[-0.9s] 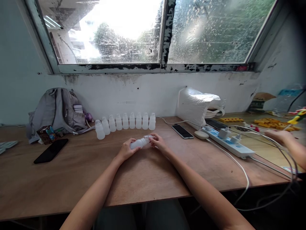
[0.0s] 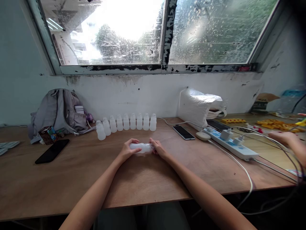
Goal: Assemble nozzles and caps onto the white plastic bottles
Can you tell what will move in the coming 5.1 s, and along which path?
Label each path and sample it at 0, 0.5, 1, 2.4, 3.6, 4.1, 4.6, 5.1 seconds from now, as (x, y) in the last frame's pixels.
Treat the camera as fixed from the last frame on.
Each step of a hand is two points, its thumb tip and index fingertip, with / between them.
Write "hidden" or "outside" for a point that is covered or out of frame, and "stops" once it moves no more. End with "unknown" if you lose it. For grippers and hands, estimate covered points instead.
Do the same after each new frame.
white plastic baby bottle: (142, 148) (141, 149) (145, 147) (160, 127) (161, 124) stops
left hand: (141, 149)/(139, 142) (135, 144)/(136, 147) (139, 144)/(140, 144) (144, 153)/(141, 146) stops
right hand: (151, 138)/(149, 147) (150, 139)/(148, 147) (153, 138)/(151, 144) (159, 133)/(161, 130) (161, 129)/(162, 125) (168, 129)/(170, 125) (167, 130)/(175, 129) (168, 131)/(174, 128)

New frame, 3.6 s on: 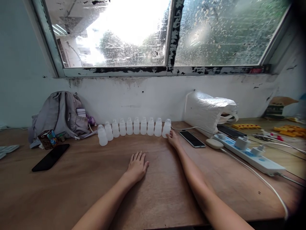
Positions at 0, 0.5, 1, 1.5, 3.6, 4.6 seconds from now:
white plastic baby bottle: (102, 136) (102, 136) (102, 136) (102, 136) (100, 135) (154, 159)
right hand: (167, 135)/(167, 130) (174, 135)/(177, 131) (173, 136)/(182, 135) (174, 137)/(181, 134) (157, 145)/(155, 145) (155, 139)/(154, 141)

